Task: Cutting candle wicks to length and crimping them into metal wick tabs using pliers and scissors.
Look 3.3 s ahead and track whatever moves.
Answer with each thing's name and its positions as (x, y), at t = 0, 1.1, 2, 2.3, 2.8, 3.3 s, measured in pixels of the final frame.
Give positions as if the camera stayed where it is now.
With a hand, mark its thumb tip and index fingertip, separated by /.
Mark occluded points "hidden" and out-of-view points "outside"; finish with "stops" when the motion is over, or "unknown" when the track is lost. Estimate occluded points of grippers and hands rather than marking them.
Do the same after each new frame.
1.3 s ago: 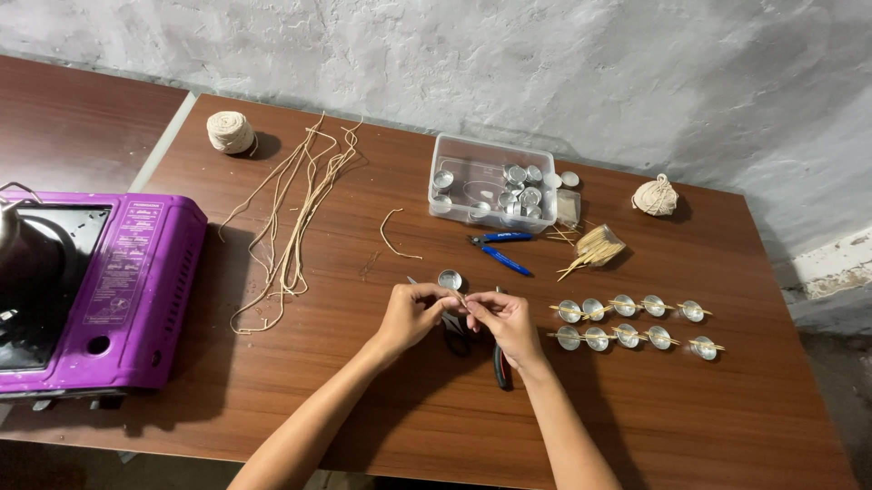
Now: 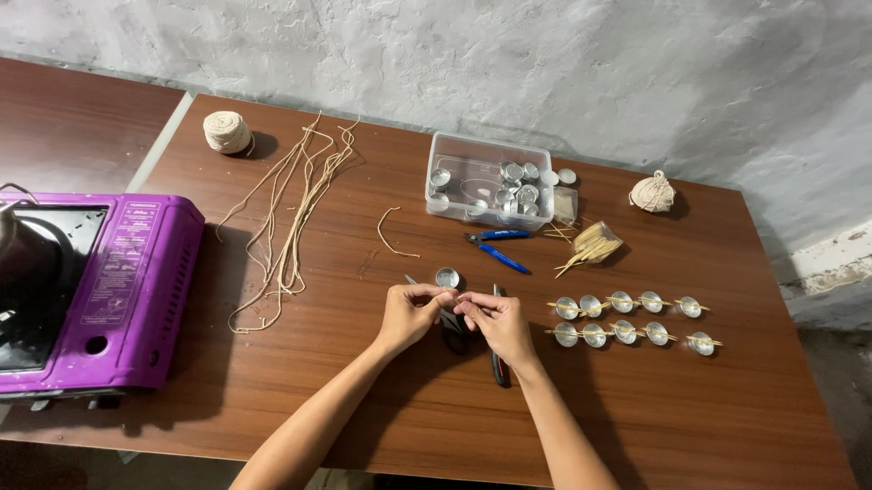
wick with wooden holder stick: (456, 299) (455, 307) (451, 277) stops
left hand: (453, 295)/(456, 293) (452, 296)/(451, 303) (431, 278)/(434, 278) (430, 280)/(434, 278) (433, 282)/(433, 278) (416, 279)/(421, 265)
right hand: (463, 302)/(460, 295) (450, 308)/(449, 296) (469, 281)/(463, 277) (466, 284)/(462, 282) (467, 287)/(464, 274) (451, 295)/(450, 271)

